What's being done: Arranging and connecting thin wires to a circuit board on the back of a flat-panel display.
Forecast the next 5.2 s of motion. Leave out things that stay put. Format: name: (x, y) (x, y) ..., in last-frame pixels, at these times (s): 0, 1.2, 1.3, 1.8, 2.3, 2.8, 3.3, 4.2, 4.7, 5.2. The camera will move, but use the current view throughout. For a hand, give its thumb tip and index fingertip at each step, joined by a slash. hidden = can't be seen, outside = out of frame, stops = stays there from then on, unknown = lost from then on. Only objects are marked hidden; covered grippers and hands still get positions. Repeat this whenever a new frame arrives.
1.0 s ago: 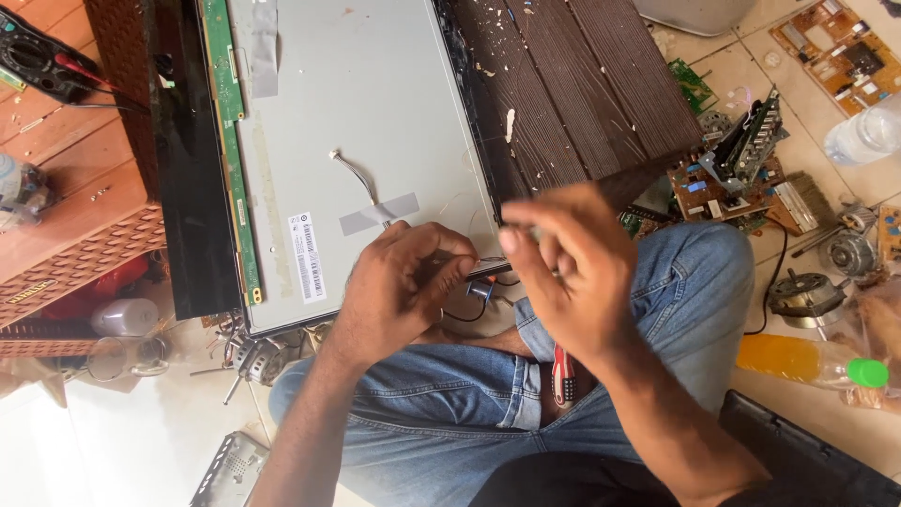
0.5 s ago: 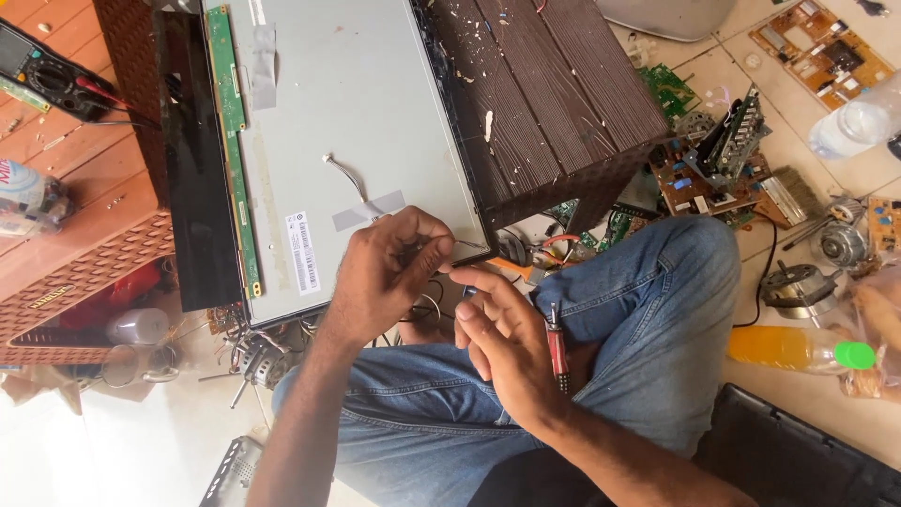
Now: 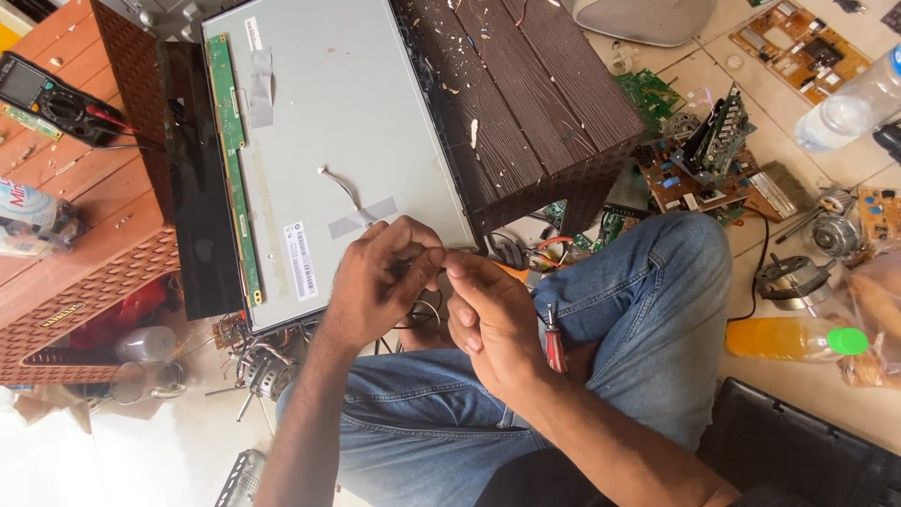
thin wire strands: (456, 251) (451, 252) (451, 252) (436, 249) (444, 246) (453, 246) (457, 243) (456, 236) (458, 239) (459, 253)
left hand: (438, 255)/(440, 257) (435, 260)/(433, 253) (437, 263)/(433, 253) (439, 260)/(433, 251) (440, 249)/(437, 247) (442, 256)/(440, 249) (452, 252)/(447, 240) (451, 235)/(445, 227) (450, 239)/(442, 231) (443, 255)/(444, 240)
right hand: (457, 268)/(444, 254) (485, 284)/(475, 288) (482, 268)/(472, 262) (404, 200)/(399, 204) (406, 182)/(404, 189) (420, 176)/(423, 155) (432, 279)/(443, 268) (441, 307)/(438, 253) (439, 272)/(421, 276) (490, 290)/(494, 304)

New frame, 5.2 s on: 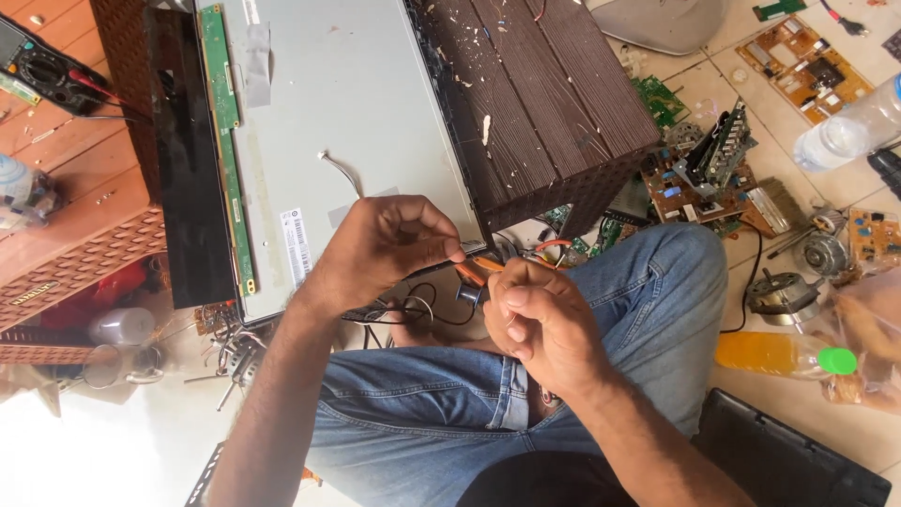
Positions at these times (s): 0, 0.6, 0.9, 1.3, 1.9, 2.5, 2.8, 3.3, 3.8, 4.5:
thin wire strands: (476, 253) (464, 246) (468, 243) (471, 242) (476, 240) (474, 249) (469, 248) (469, 248) (471, 245) (494, 248)
left hand: (459, 254)/(459, 239) (456, 254)/(457, 246) (457, 242)/(463, 244) (455, 250)/(455, 240) (453, 243)/(468, 229) (457, 258)/(463, 243) (452, 266)/(454, 250) (457, 252)/(461, 254) (456, 247)/(454, 246) (473, 256)/(481, 238)
right hand: (507, 294)/(510, 307) (483, 173)/(481, 190) (468, 150)/(463, 165) (504, 180)/(478, 187) (450, 289)/(429, 247) (486, 255)/(493, 286) (462, 210)/(474, 240) (452, 164)/(464, 180) (449, 157)/(457, 169) (465, 182)/(472, 168)

